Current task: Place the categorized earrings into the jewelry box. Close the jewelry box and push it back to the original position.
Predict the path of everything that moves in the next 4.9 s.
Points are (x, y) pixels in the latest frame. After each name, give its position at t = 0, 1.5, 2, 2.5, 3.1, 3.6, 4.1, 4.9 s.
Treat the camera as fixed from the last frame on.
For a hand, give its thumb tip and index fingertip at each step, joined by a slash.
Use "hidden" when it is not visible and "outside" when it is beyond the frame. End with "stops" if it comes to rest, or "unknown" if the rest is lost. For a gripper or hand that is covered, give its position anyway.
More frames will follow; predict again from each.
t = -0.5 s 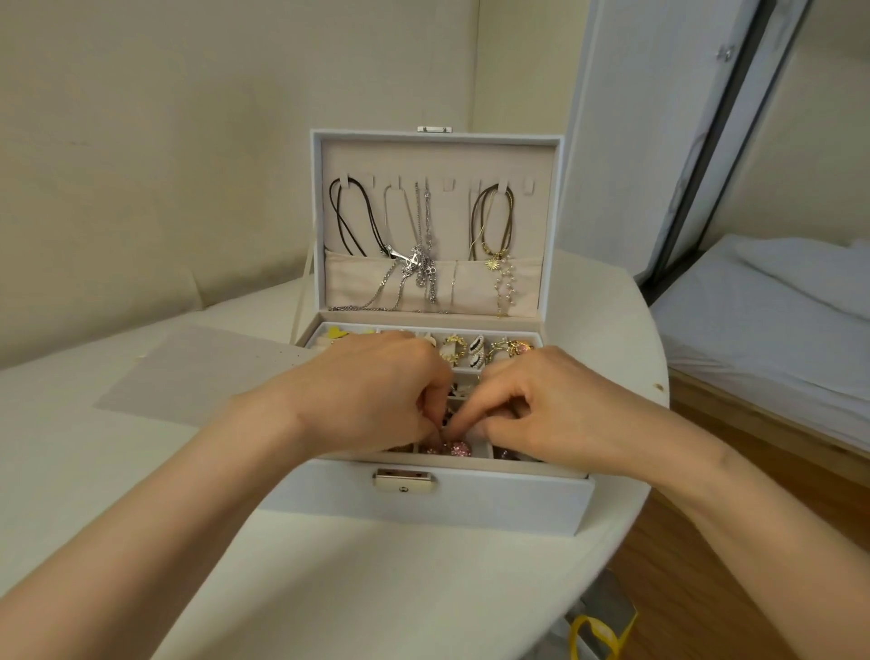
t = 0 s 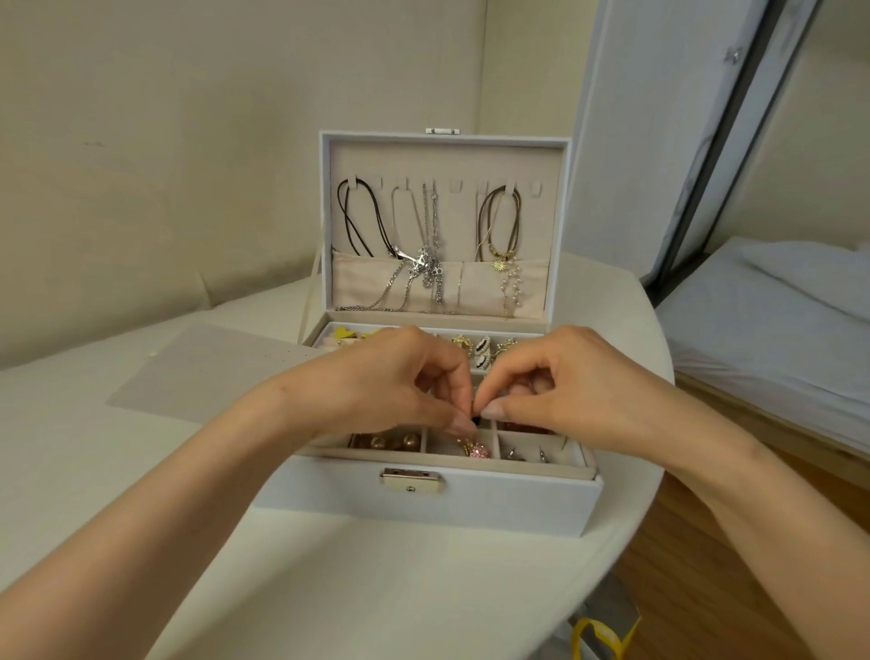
white jewelry box: (442, 374) (442, 374) (442, 374) (442, 374) (442, 374) (407, 361) (406, 352) (399, 412)
beige tray cover flap: (211, 374) (211, 374) (211, 374) (343, 318) (459, 406) (449, 380) (451, 381) hidden
left hand: (481, 431)/(471, 419) (441, 371)/(417, 383) (256, 476)/(213, 443) (332, 487)/(338, 429) (346, 481)/(365, 437) (368, 445)/(364, 425) (258, 158)/(289, 198) (206, 317)/(306, 330)
right hand: (474, 412)/(465, 415) (495, 396)/(488, 400) (593, 428)/(595, 386) (601, 424)/(585, 373) (565, 412)/(536, 406) (550, 376)/(514, 369) (516, 139)/(526, 164) (594, 355)/(552, 340)

